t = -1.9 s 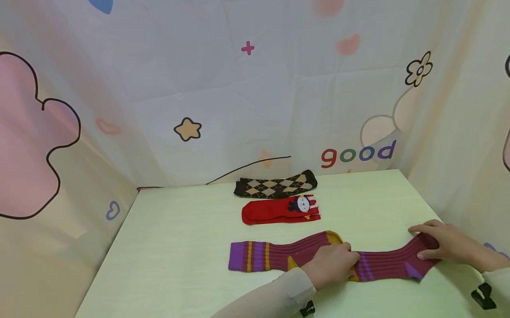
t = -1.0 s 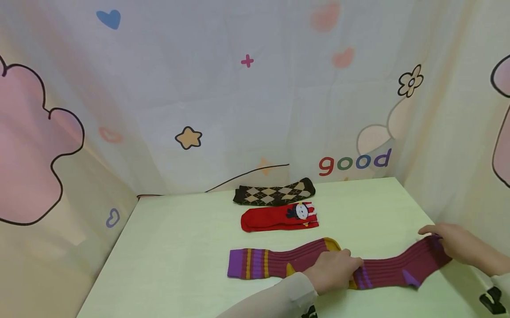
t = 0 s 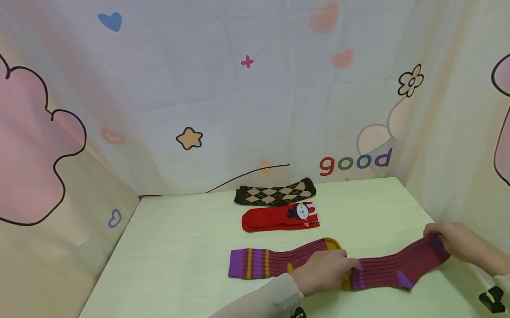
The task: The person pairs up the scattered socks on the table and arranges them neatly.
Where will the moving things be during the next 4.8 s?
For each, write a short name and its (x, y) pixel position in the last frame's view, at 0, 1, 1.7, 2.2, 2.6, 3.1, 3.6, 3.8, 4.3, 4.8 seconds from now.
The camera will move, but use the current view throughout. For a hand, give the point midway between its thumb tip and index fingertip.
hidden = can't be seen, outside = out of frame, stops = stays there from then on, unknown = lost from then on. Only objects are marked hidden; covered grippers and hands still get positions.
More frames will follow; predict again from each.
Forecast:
maroon sock with yellow cuff and purple heel: (393, 270) (389, 267) (375, 258) (368, 254) (363, 251) (357, 250) (346, 248) (341, 247) (327, 243) (317, 242)
left hand: (351, 266) (349, 265) (331, 249) (321, 243) (315, 241) (308, 240) (297, 237) (291, 235) (275, 230) (264, 230)
right hand: (424, 233) (419, 235) (411, 230) (408, 228) (403, 228) (397, 227) (388, 225) (383, 224) (370, 219) (365, 223)

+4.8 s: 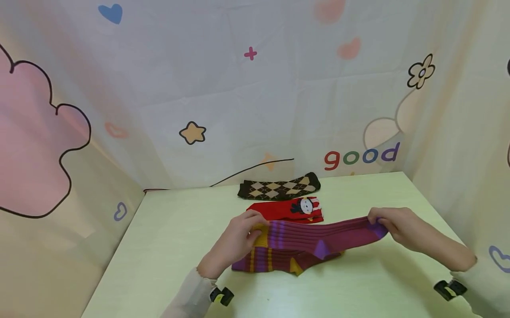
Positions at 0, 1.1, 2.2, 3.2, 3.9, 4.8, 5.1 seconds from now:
maroon sock with yellow cuff and purple heel: (320, 238) (304, 238) (294, 245) (294, 250) stops
left hand: (268, 225) (253, 226) (244, 235) (245, 240) (246, 243) stops
right hand: (370, 219) (352, 219) (339, 225) (337, 228) (331, 230) (331, 232) (330, 234)

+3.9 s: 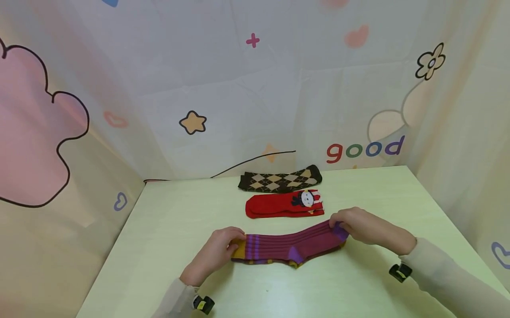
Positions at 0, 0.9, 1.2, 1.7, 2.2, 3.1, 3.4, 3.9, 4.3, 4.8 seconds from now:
left hand: (246, 236) (246, 238) (247, 239) (247, 239) (248, 239) (250, 239) (252, 238) (262, 243) (264, 248) (263, 249)
right hand: (332, 224) (331, 226) (331, 228) (330, 228) (329, 228) (323, 226) (318, 228) (312, 236) (310, 243) (314, 245)

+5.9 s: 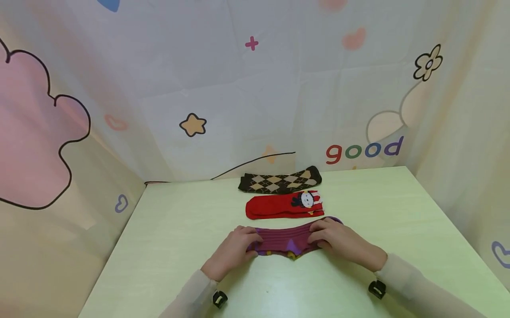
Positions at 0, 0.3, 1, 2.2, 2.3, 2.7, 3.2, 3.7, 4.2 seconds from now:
maroon sock with yellow cuff and purple heel: (290, 239) (289, 233) (287, 226) stops
maroon sock with purple cuff and yellow heel: (290, 255) (289, 249) (288, 240) stops
left hand: (263, 241) (262, 236) (262, 228) (263, 228) (264, 229) (262, 223) (249, 207) (235, 199) (230, 195)
right hand: (313, 238) (311, 233) (311, 225) stops

